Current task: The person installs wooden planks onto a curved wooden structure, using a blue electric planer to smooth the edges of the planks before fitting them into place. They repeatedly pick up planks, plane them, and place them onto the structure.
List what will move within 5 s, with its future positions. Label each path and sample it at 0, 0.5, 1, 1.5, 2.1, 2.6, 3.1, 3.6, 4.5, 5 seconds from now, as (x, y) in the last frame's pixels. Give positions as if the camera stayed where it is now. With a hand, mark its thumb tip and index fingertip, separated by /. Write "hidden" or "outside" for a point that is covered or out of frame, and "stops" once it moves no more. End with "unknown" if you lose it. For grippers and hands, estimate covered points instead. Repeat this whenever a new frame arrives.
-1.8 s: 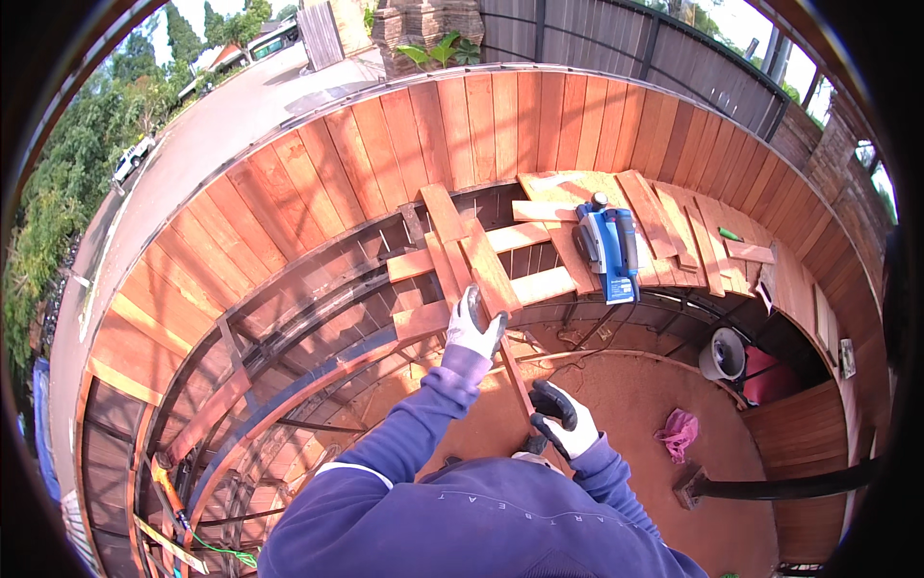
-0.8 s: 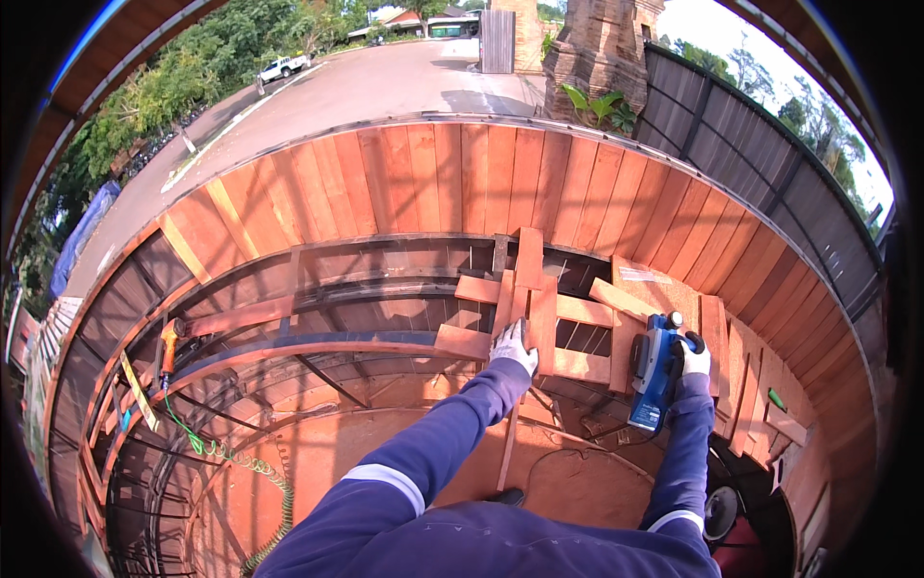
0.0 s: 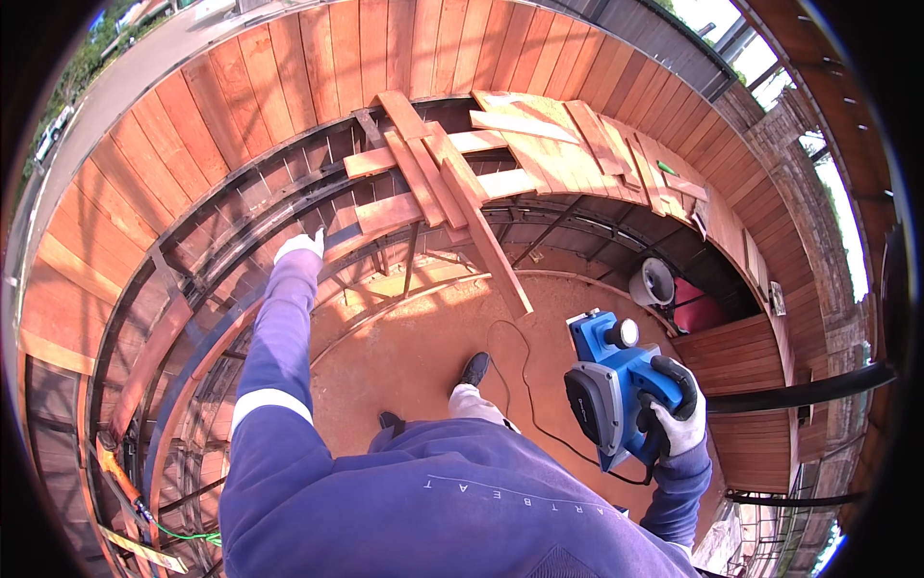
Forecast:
blue electric planer: (614, 387) (556, 341) (498, 231) (566, 312) (532, 298) (469, 129) (616, 183) (549, 161) (561, 147) (561, 147)
reddish-brown wooden plank: (484, 238) (484, 238) (484, 238) (484, 238) (484, 238) (484, 238) (484, 238) (484, 238) (443, 78) (284, 362)
left hand: (320, 227)/(307, 247) (325, 234)/(312, 247) (328, 238)/(312, 247) (323, 234)/(313, 242) (327, 239)/(310, 242) (330, 236)/(312, 241) (318, 236)/(304, 244) (382, 296)/(370, 287) (468, 303)/(480, 313) (312, 454)/(302, 432)
right hand: (649, 405)/(659, 365) (593, 358)/(592, 317) (518, 206)/(519, 184) (604, 312)/(601, 277) (568, 301)/(562, 266) (471, 79)/(478, 78) (629, 139)/(630, 135) (552, 126)/(556, 122) (435, 57)/(436, 59) (279, 370)/(241, 338)

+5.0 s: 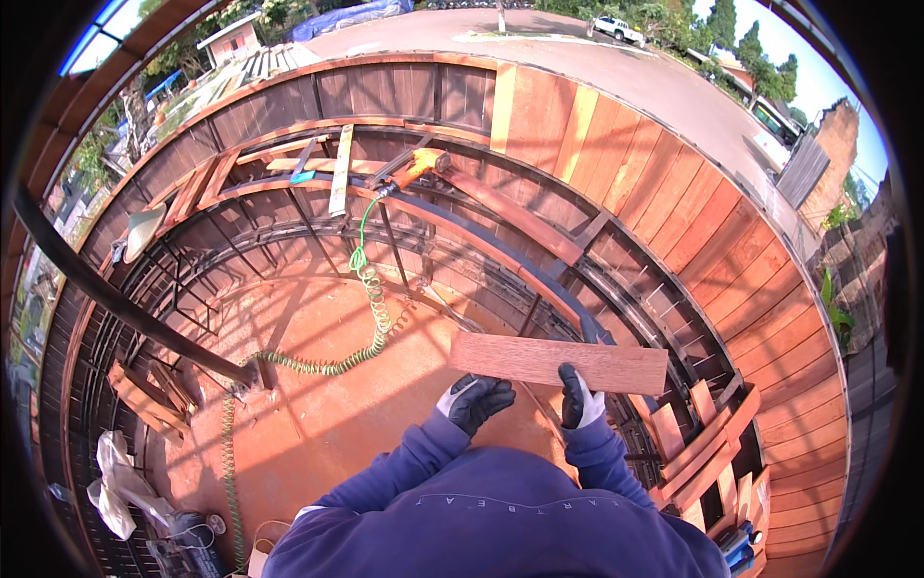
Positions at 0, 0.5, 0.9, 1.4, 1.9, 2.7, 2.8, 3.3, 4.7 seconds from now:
reddish-brown wooden plank: (559, 363) (405, 260) (375, 144) (452, 91) (499, 116) (502, 121) (498, 121) (489, 101) (489, 101)
left hand: (482, 384)/(499, 376) (363, 263)/(368, 251) (362, 143)/(361, 139) (450, 80)/(451, 79) (494, 123)/(496, 119) (491, 144)/(495, 137) (485, 141)/(489, 136) (473, 118)/(479, 115) (464, 271)/(482, 237)
right hand: (568, 365)/(586, 329) (500, 292)/(490, 289) (502, 265)/(512, 240) (501, 278)/(521, 265) (496, 280)/(526, 270) (495, 276)/(526, 269) (495, 278)/(526, 270) (493, 270)/(525, 264) (540, 313)/(575, 295)

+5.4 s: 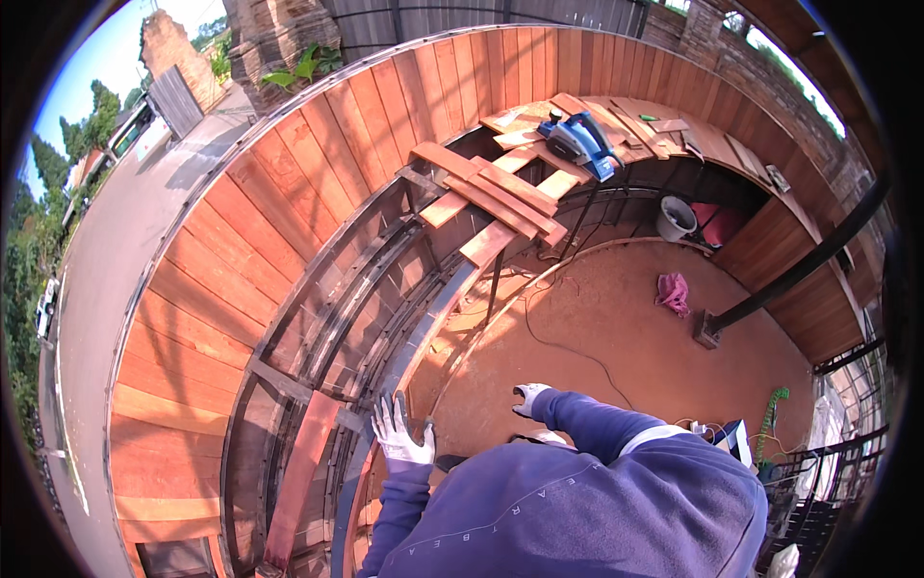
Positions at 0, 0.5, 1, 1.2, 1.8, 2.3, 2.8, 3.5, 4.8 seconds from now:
reddish-brown wooden plank: (580, 111) (580, 111) (580, 111) (580, 111) (580, 111) (581, 118) (574, 117) (626, 127) (671, 177)
left hand: (429, 424)/(395, 395) (503, 293)/(494, 257) (603, 219)/(602, 195) (620, 202)/(621, 190) (642, 147)/(628, 131) (610, 148)/(584, 134) (597, 145)/(573, 137) (646, 166)/(637, 161) (659, 241)/(659, 235)
right hand: (512, 409)/(516, 391) (596, 446)/(600, 449) (653, 340)/(654, 347) (632, 359)/(632, 367) (652, 341)/(650, 349) (677, 307)/(675, 312) (655, 273)/(653, 276) (656, 174)/(642, 168) (668, 235)/(660, 224)

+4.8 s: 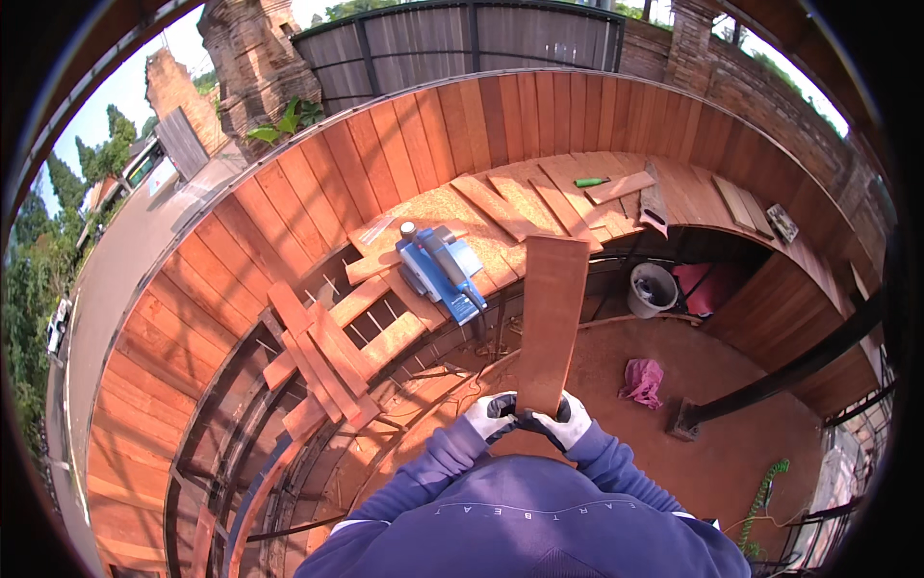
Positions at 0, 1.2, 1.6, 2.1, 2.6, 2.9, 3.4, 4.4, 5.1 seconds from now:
blue electric planer: (440, 272) (440, 272) (440, 272) (440, 272) (440, 272) (440, 272) (440, 272) (440, 272) (468, 298)
reddish-brown wooden plank: (550, 325) (537, 524) (437, 452) (396, 439) (393, 446) (367, 415) (377, 418) (368, 420) (375, 425)
left hand: (521, 419)/(530, 404) (463, 380)/(472, 372) (295, 347)/(284, 327) (338, 377)/(323, 351) (336, 371)/(326, 348) (338, 367)/(325, 345) (336, 364)/(328, 342) (348, 374)/(315, 358) (366, 382)/(328, 366)
right hand: (530, 416)/(529, 394) (557, 576)/(570, 555) (483, 519)/(492, 494) (454, 501)/(457, 476) (447, 506)/(446, 480) (415, 474)/(418, 446) (484, 438)/(456, 430) (479, 306)/(482, 285) (471, 267)/(465, 237)

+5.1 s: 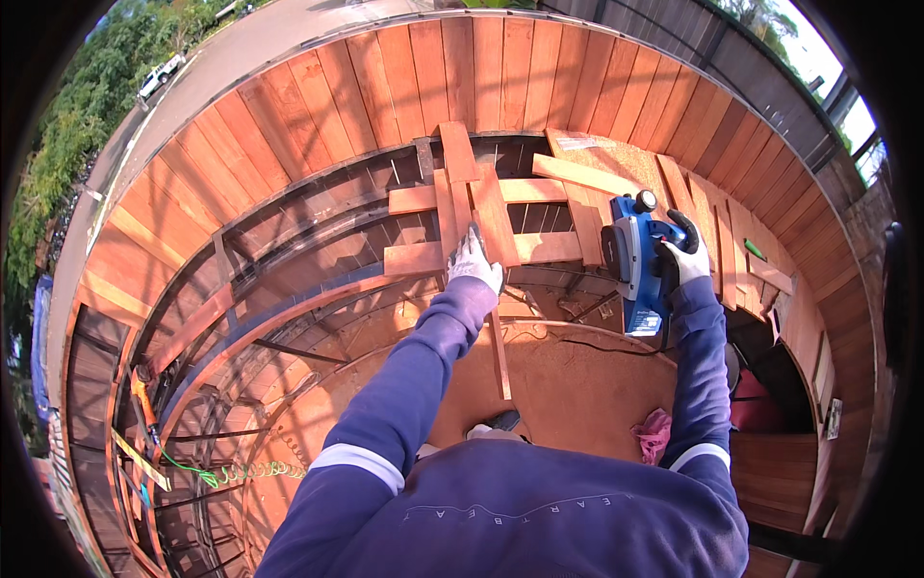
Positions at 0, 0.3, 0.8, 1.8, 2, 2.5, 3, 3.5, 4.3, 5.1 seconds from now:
blue electric planer: (638, 263) (627, 387) (519, 486) (520, 463) (520, 465) (501, 334) (516, 466) (495, 321) (639, 346) (640, 242)
left hand: (495, 265)/(468, 225) (467, 250)/(453, 223) (342, 265)/(335, 273) (343, 267)/(334, 274) (342, 266)/(334, 271) (344, 276)/(332, 273) (343, 266)/(335, 273) (345, 281)/(333, 278) (343, 271)/(333, 271) (457, 343)/(464, 337)
right hand: (660, 241)/(670, 214) (659, 389)/(678, 352) (554, 505)/(581, 473) (553, 490)/(575, 456) (551, 494)/(569, 462) (530, 314)/(540, 285) (552, 487)/(569, 452) (526, 314)/(536, 282) (698, 314)/(705, 290) (654, 209)/(659, 198)

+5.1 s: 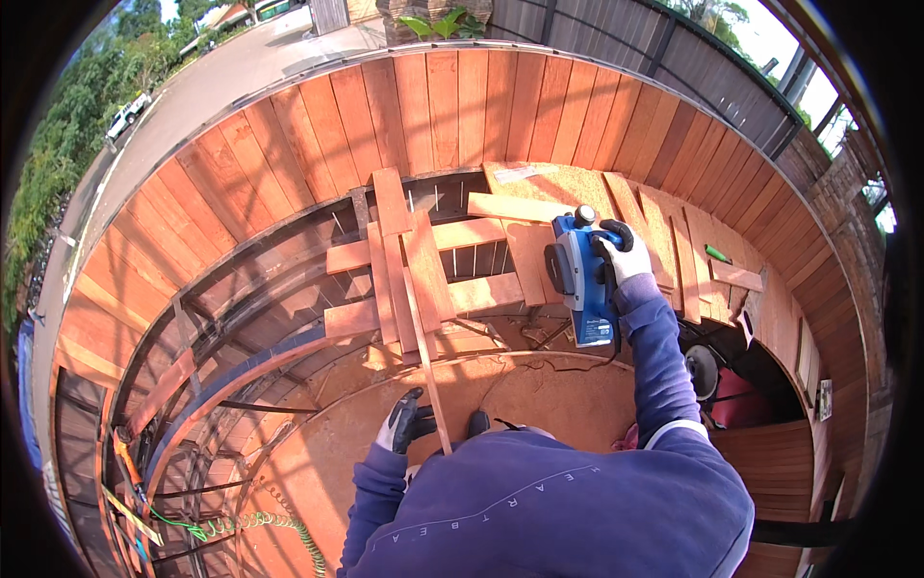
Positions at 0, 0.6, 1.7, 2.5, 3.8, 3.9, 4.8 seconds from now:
blue electric planer: (585, 275) (563, 255) stops
reddish-brown wooden plank: (426, 358) (406, 318) (275, 368) (178, 560) (97, 368) (97, 367) (107, 361)
left hand: (404, 398)/(414, 389) (430, 345)/(388, 297) (296, 462)/(275, 425) (185, 558)/(179, 556) (91, 374)/(88, 369) (91, 373)/(89, 368) (114, 380)/(112, 373)
right hand: (596, 239)/(601, 226) (571, 220)/(590, 197) (286, 375)/(271, 368) (205, 464)/(193, 453) (206, 433)/(205, 412) (206, 431)/(204, 413) (205, 440)/(206, 412)

